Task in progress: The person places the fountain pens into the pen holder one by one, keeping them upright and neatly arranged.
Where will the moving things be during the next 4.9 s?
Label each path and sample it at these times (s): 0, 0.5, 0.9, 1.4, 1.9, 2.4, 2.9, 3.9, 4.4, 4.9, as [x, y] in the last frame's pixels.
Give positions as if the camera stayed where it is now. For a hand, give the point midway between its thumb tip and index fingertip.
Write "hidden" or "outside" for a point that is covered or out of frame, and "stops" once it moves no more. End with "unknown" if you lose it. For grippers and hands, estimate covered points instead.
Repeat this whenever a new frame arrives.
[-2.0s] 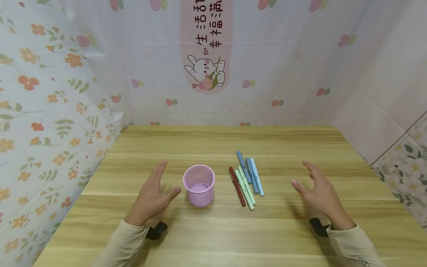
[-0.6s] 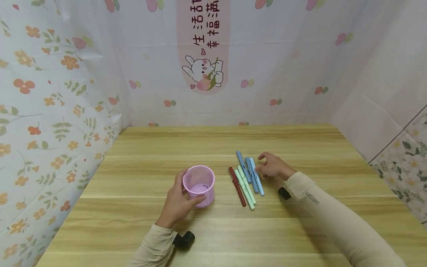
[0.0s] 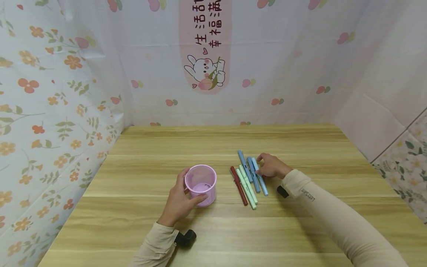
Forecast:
light blue fountain pen: [260, 177] [263, 174] [261, 170] [259, 166] [253, 163] [246, 162] [239, 158] [224, 154] [219, 157] [216, 159]
right hand: [259, 168] [262, 166] [261, 164] [258, 159] [252, 155] [246, 154] [242, 149] [231, 141] [225, 143] [222, 146]

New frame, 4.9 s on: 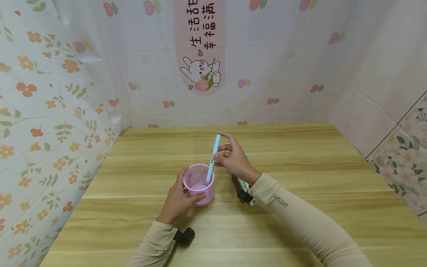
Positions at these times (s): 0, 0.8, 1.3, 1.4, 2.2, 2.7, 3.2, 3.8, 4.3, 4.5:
light blue fountain pen: [213, 158] [202, 183] stops
right hand: [218, 145] [224, 152] [232, 153] [233, 154] [244, 163] [248, 162] [250, 164] [252, 165] [252, 164] [251, 162]

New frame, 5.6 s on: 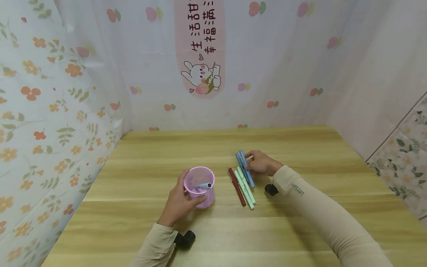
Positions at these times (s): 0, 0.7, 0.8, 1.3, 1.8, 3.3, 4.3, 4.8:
steel blue fountain pen: [248, 169] [243, 167] [242, 167] [240, 166] [237, 164] [227, 161] [220, 158] [216, 157]
right hand: [246, 163] [242, 160] [242, 160] [240, 158] [238, 156] [230, 150] [225, 144] [222, 144]

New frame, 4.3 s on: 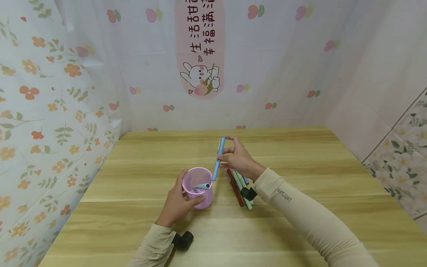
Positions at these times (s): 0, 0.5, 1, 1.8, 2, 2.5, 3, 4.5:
steel blue fountain pen: [219, 158] [215, 158] [213, 159] [211, 162] [211, 163] [208, 169] [202, 176] [202, 176]
right hand: [224, 145] [221, 145] [218, 148] [215, 152] [215, 152] [214, 156] [217, 158] [232, 156]

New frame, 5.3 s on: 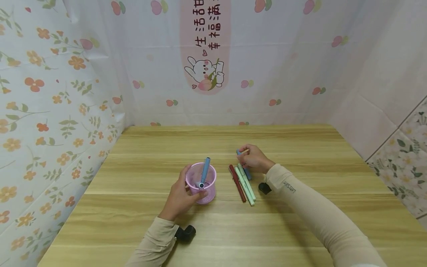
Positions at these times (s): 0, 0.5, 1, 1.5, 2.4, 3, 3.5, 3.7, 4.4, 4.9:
steel blue fountain pen: [245, 166] [244, 165] [245, 165] [248, 167] [245, 166] [245, 162] [244, 161] [243, 160] [242, 158] [239, 156]
right hand: [241, 155] [244, 158] [248, 162] [249, 163] [247, 161] [246, 158] [245, 157] [244, 155] [244, 148] [240, 146]

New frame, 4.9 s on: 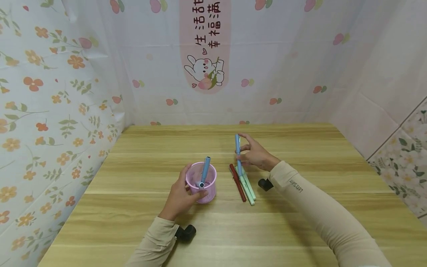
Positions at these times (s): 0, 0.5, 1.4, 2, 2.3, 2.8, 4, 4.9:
steel blue fountain pen: [239, 155] [236, 153] [228, 152] [222, 152] [219, 154] [213, 166] [211, 172] [211, 172]
right hand: [240, 145] [238, 142] [233, 139] [227, 139] [224, 142] [217, 153] [230, 153] [238, 155]

